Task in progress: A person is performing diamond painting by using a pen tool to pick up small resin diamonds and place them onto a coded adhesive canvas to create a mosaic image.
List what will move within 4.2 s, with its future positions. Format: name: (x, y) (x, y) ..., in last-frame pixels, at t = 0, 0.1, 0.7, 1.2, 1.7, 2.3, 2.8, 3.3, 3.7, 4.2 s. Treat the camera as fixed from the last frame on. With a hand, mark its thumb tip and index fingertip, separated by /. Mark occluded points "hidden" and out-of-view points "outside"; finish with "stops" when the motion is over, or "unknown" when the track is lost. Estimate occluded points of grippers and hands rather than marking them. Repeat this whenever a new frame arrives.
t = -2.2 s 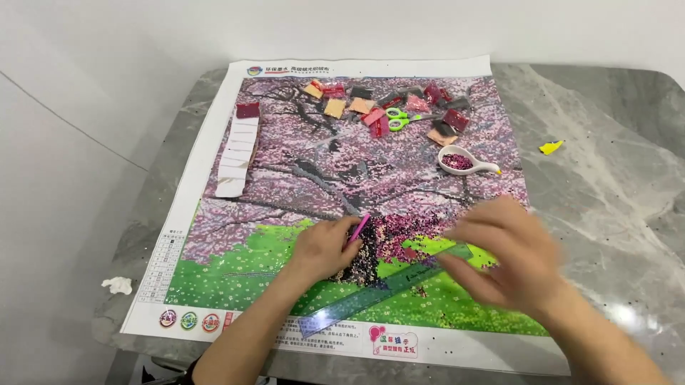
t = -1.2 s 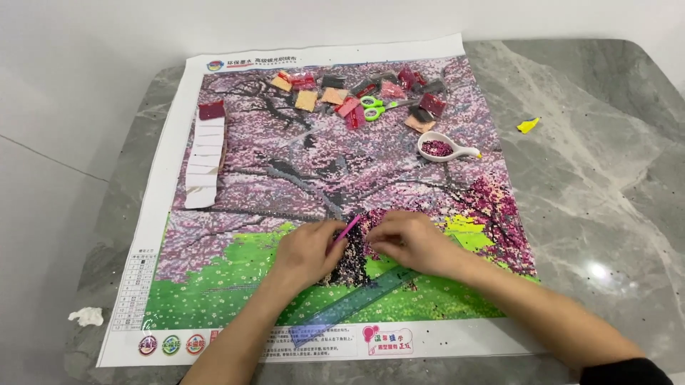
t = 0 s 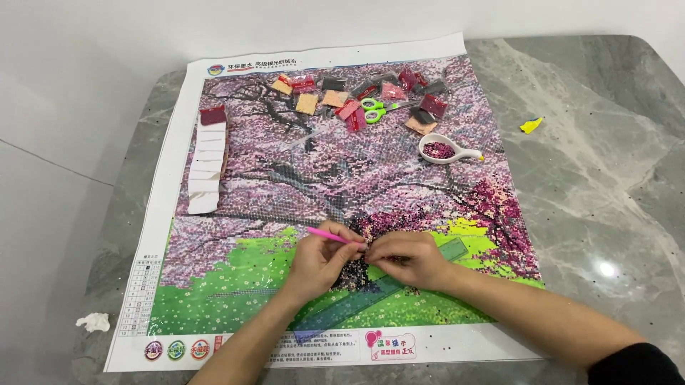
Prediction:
pink diamond painting pen: (336, 238) (337, 237) (343, 246) (341, 244) (318, 232) (286, 231) (283, 226) (284, 227) (290, 233) (291, 234)
left hand: (355, 243)/(350, 240) (358, 246)/(352, 242) (361, 259)/(358, 254) (359, 257)/(355, 252) (342, 240)/(339, 238) (297, 250)/(295, 243) (290, 239)/(290, 235) (296, 242)/(293, 238) (298, 250)/(297, 245) (299, 252)/(299, 248)
right hand: (369, 263)/(367, 263) (370, 264)/(370, 264) (368, 275)/(370, 277) (366, 270)/(370, 271) (371, 262)/(375, 262) (372, 264)/(376, 266) stops

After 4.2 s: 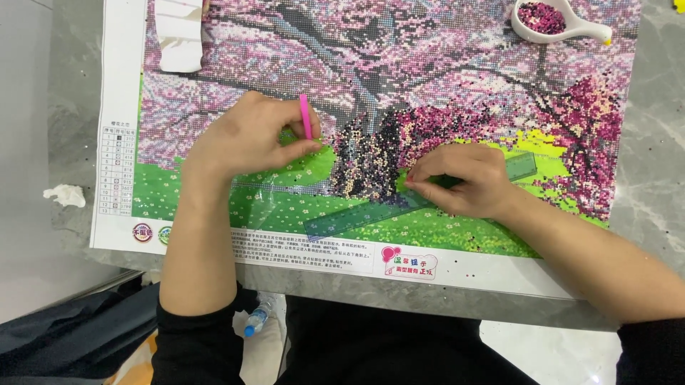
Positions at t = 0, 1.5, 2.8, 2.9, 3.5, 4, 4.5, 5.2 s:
pink diamond painting pen: (307, 122) (304, 122) (331, 145) (332, 147) (337, 118) (351, 125) (362, 133) (367, 139)
small red wax square: (410, 178) (410, 180) hidden hidden hidden hidden (407, 156) (401, 155)
left hand: (316, 149)/(315, 143) (313, 150)/(310, 143) (361, 175)/(355, 158) (364, 177)/(357, 160) (361, 134)/(355, 132) (373, 144)/(364, 139) (383, 145)/(375, 142) (387, 153)/(378, 154)
right hand: (408, 180)/(412, 183) (405, 181)/(412, 186) (408, 185)/(414, 180) (408, 186)/(412, 180) (408, 185)/(408, 179) (417, 166)/(410, 171) (408, 150)/(403, 165) (401, 157)/(399, 167)

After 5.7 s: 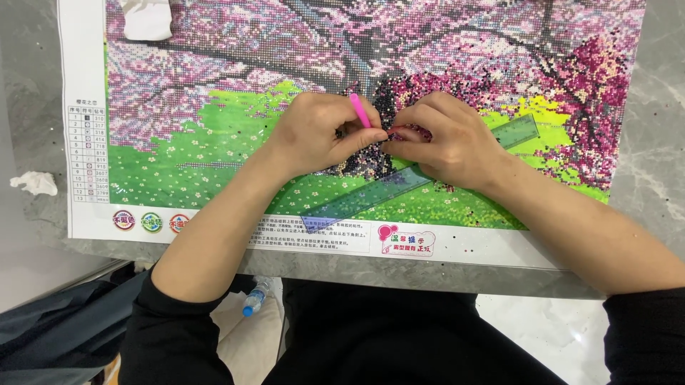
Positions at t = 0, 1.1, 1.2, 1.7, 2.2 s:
pink diamond painting pen: (363, 117) (368, 122) (368, 123) (365, 122) (335, 91)
left hand: (386, 131)/(378, 129) (387, 138)/(378, 138) (388, 139)/(379, 138) (385, 140)/(377, 142) (368, 105)/(363, 107)

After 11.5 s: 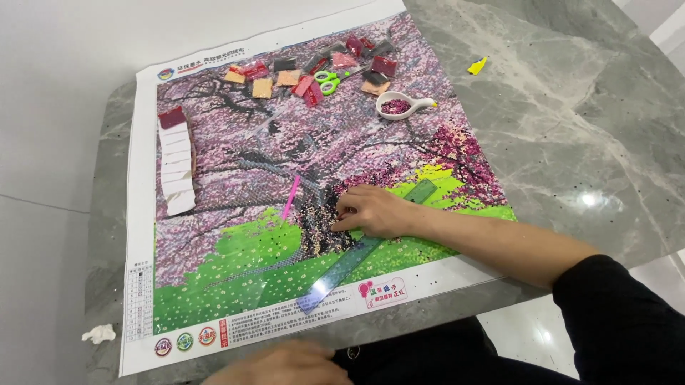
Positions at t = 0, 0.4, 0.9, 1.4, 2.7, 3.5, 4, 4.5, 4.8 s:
pink diamond painting pen: (290, 198) (290, 198) (290, 198) (290, 185) (296, 193) (296, 201) (288, 190) (291, 191) (308, 197)
translucent green ruler: (367, 245) (381, 220) (377, 205) stops
left hand: outside/(349, 384) (348, 270)/(338, 245) (330, 232)/(313, 216) (332, 227)/(319, 218) (306, 196)/(295, 190) (298, 215)/(290, 194) (283, 201)/(287, 179) (292, 193)/(295, 189) (312, 199)/(312, 197)
right hand: (349, 215)/(329, 226) (348, 195)/(342, 201) (345, 192)/(338, 202) (344, 197)/(328, 198) (347, 196)/(334, 198) (346, 206)/(341, 215) (346, 212)/(340, 213) stops

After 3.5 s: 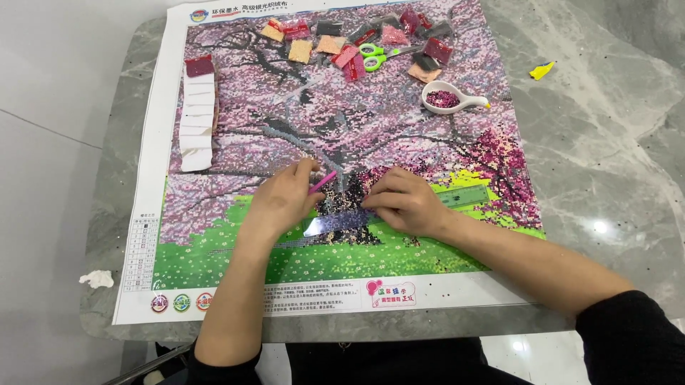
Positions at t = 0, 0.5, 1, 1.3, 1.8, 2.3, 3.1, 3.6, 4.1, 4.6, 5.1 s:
pink diamond painting pen: (320, 184) (315, 171) (320, 174) (338, 186) (340, 193) (341, 191) (346, 199) stops
small red wax square: hidden (366, 199) (369, 198) (371, 198) (373, 197) stops
left hand: (318, 198)/(314, 174) (307, 181)/(315, 159) (319, 177)/(323, 172) (340, 187)/(340, 185) (346, 194)/(347, 195) (346, 192)/(351, 193) (355, 201)/(360, 198) stops
right hand: (372, 199)/(365, 208) (370, 205)/(364, 205) (367, 208)/(363, 207) (369, 206)/(365, 204) (370, 202)/(370, 193) (369, 201)/(369, 190) (367, 200)/(363, 190) (368, 198)/(367, 181) (371, 193)/(368, 179) (370, 195)/(366, 180) (370, 202)/(364, 184)

